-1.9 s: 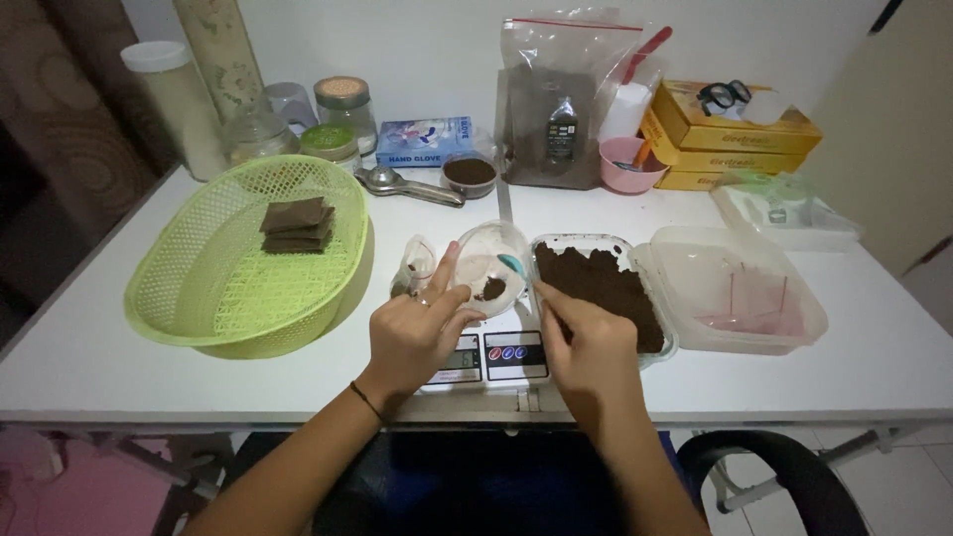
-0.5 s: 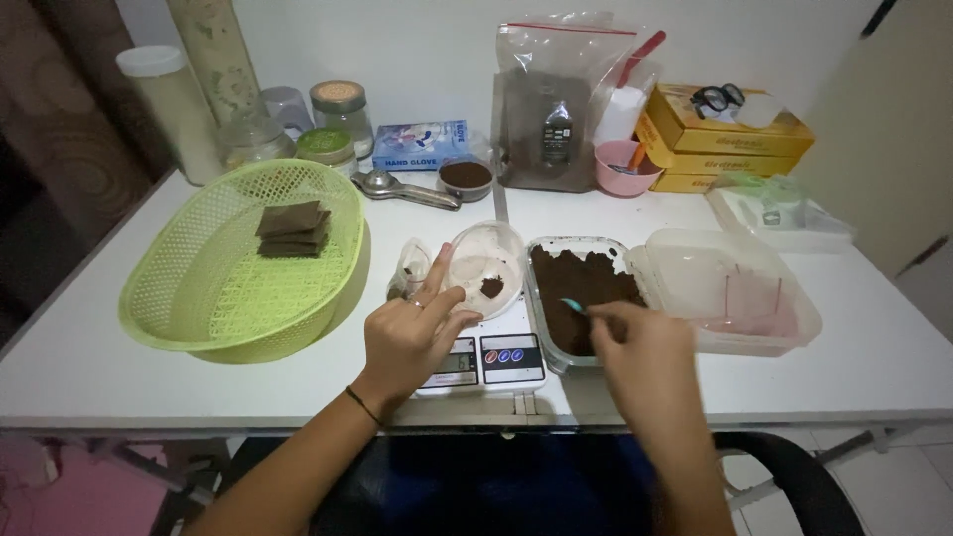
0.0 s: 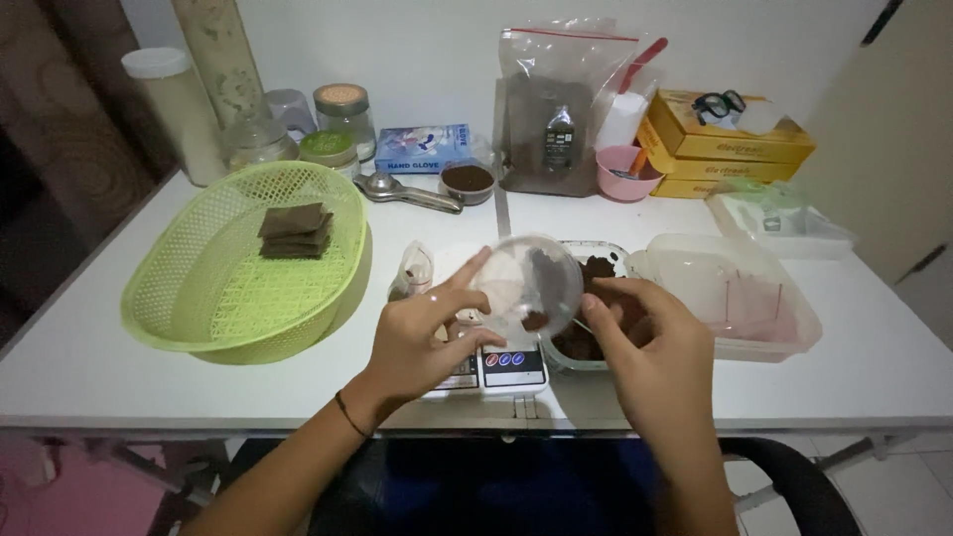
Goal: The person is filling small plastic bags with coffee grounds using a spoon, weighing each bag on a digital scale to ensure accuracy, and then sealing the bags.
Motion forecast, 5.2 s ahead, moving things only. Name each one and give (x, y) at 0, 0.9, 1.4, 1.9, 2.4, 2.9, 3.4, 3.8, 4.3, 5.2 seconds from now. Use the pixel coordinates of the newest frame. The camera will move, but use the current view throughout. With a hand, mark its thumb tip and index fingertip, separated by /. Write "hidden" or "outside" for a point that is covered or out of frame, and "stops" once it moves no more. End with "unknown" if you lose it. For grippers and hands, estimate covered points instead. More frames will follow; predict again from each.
clear round plastic cup: (529, 289) (607, 254) (605, 256) (604, 257) (547, 211) (476, 192) (460, 206) (548, 185) (552, 216) (477, 270)
small zip bag of coffee grounds: (411, 272) (421, 270) (419, 244) (473, 269) (471, 274) (467, 269) (467, 269) (467, 269) (385, 196) (366, 195)
left hand: (501, 333)/(476, 316) (435, 286)/(433, 267) (417, 267)/(425, 260) (460, 278)/(466, 256) (475, 293)/(427, 228) (466, 286)/(420, 223) (467, 284)/(422, 230) (457, 279)/(425, 232) (368, 199)/(312, 164) (342, 184)/(295, 164)
right hand: (588, 302)/(590, 290) (657, 266)/(657, 269) (656, 268)/(654, 268) (651, 266)/(650, 267) (591, 224)/(597, 227) (514, 207)/(519, 208) (493, 223)/(497, 226) (590, 212)/(605, 214) (594, 246)/(604, 241) (514, 279)/(515, 264)

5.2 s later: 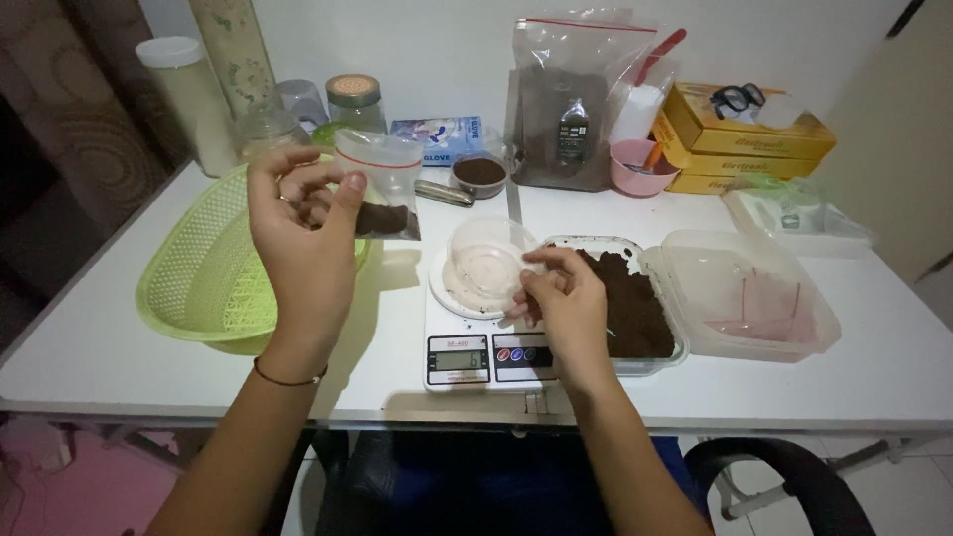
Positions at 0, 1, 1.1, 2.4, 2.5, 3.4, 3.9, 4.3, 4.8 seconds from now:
small zip bag of coffee grounds: (378, 186) (479, 251) (495, 261) (531, 284) (537, 282) (530, 291) (522, 292) (524, 279) (518, 295)
left hand: (355, 174)/(308, 153) (463, 247)/(439, 212) (472, 266)/(460, 223) (475, 242)/(491, 272) (490, 254)/(499, 279) (477, 257)/(528, 267) (506, 289)/(526, 308) (505, 265)/(514, 253) (490, 296)/(509, 319)
right hand: (524, 273)/(526, 258) (540, 268)/(493, 281) (542, 271)/(494, 279) (565, 267)/(557, 295) (570, 263)/(564, 293) (559, 260)/(561, 307) (559, 258)/(541, 269) (549, 276)/(533, 267) (565, 296)/(532, 308)

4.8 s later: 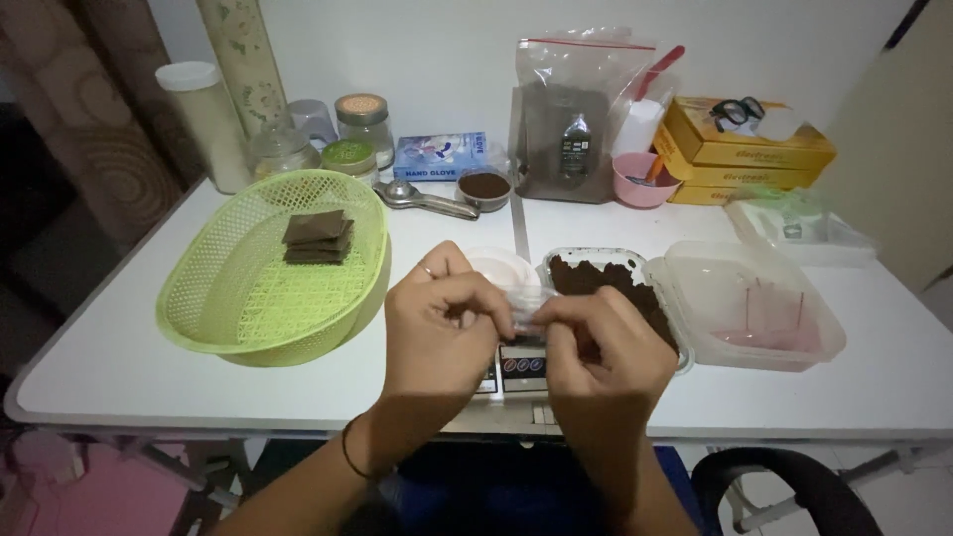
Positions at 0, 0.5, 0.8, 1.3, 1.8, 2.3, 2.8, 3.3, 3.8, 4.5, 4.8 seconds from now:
small zip bag of coffee grounds: (523, 310) (518, 298) (504, 287) (501, 292) (526, 299) (532, 307) (546, 305) (559, 317) (559, 315) (553, 321) (549, 335)
left hand: (495, 311)/(514, 333) (514, 305)/(515, 269) (502, 287)/(497, 263) (510, 318)/(503, 280) (517, 324)/(510, 300) (540, 328)/(520, 302) (548, 326)/(530, 296) (557, 341)/(545, 305) (550, 337)/(541, 295) (545, 325)/(519, 258) (534, 317)/(514, 256)
right hand: (568, 311)/(536, 322) (563, 272)/(553, 260) (570, 254)/(569, 229) (523, 271)/(528, 271) (516, 280)/(560, 281) (611, 246)/(588, 288) (633, 263)/(611, 300) (647, 254)/(637, 293) (633, 254)/(620, 284) (626, 295)/(615, 252) (606, 299)/(618, 291)

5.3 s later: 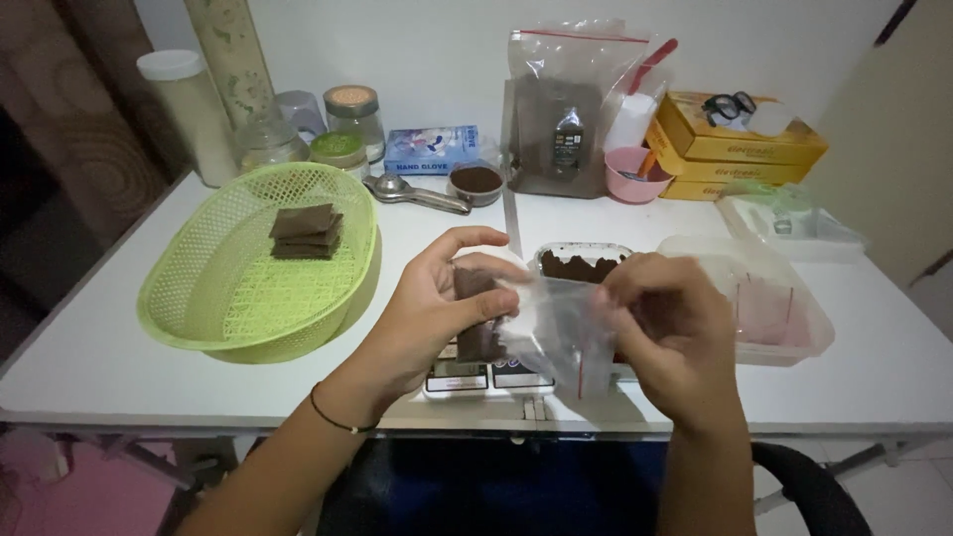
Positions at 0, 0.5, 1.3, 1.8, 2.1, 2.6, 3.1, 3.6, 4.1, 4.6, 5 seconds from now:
small zip bag of coffee grounds: (536, 328) (538, 321) (523, 326) (520, 316) (507, 314) (512, 308) (485, 243) (503, 255) (503, 300) (508, 300) (505, 317)
left hand: (521, 303)/(506, 242) (516, 293)/(516, 260) (497, 296)/(497, 272) (489, 285)/(489, 270) (465, 282)/(469, 271) (454, 283)/(455, 255) (466, 297)/(428, 217) (483, 300)/(466, 244) (478, 277)/(480, 269) (467, 274)/(472, 272) (474, 280)/(474, 274)
right hand: (600, 300)/(614, 310) (605, 287)/(621, 298) (600, 296)/(617, 304) (597, 284)/(607, 280) (578, 278)/(585, 280) (574, 254)/(603, 265) (597, 257)/(540, 263) (575, 261)/(572, 263) (552, 272)/(553, 268) (549, 274)/(546, 270) (545, 283)/(546, 274)

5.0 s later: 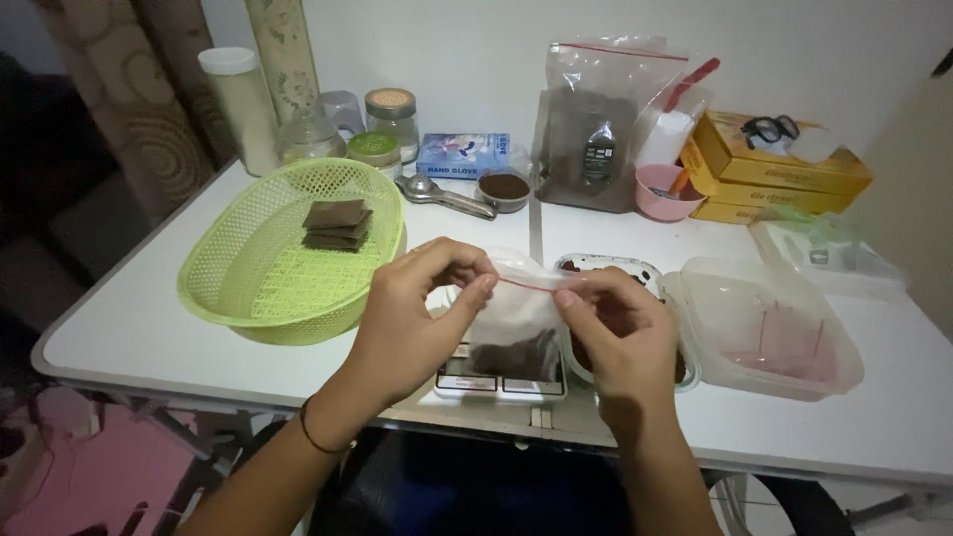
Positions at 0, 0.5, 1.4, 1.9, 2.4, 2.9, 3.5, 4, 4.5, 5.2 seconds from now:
small zip bag of coffee grounds: (517, 320) (505, 329) (510, 341) (501, 316) (507, 333) (496, 330) (501, 308) (556, 278) (553, 289) (546, 339)
left hand: (490, 280)/(490, 275) (502, 288)/(501, 286) (526, 312)/(520, 308) (519, 298)/(504, 247) (547, 329)/(576, 320) (529, 301)/(553, 298) (513, 289)/(528, 254) (505, 283)/(501, 252) (521, 331)/(549, 291) (489, 361)/(578, 309)
right hand: (561, 290)/(562, 282) (537, 311)/(540, 299) (538, 315)/(537, 318) (485, 348)/(470, 322) (500, 342)/(472, 318) (483, 348)/(469, 350) (508, 326)/(492, 315) (572, 288)/(568, 289) (575, 291)/(623, 297) (589, 298)/(589, 293)

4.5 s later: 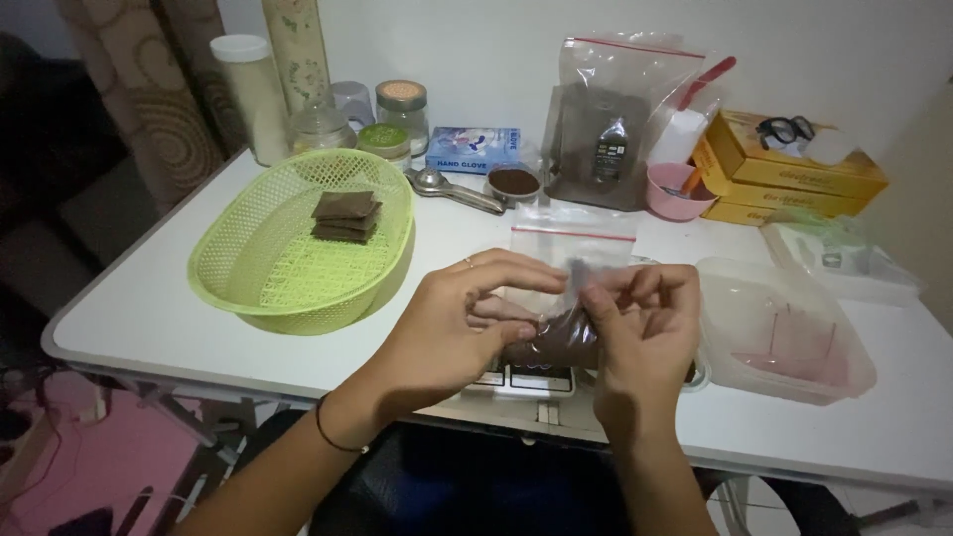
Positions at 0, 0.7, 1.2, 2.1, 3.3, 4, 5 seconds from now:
small zip bag of coffee grounds: (566, 286) (557, 337) (528, 318) (529, 327) (525, 307) (552, 248) (574, 268)
left hand: (533, 328)/(563, 288) (500, 357)/(593, 307) (532, 302)/(540, 288) (543, 310)/(511, 250) (512, 281)/(492, 222) (540, 320)/(516, 305) (551, 316)/(548, 267)
right hand: (587, 289)/(636, 296) (600, 296)/(601, 292) (575, 303)/(581, 301) (568, 309)/(565, 305) (547, 332)/(545, 291) (558, 311)/(556, 306) (591, 293)/(582, 293)

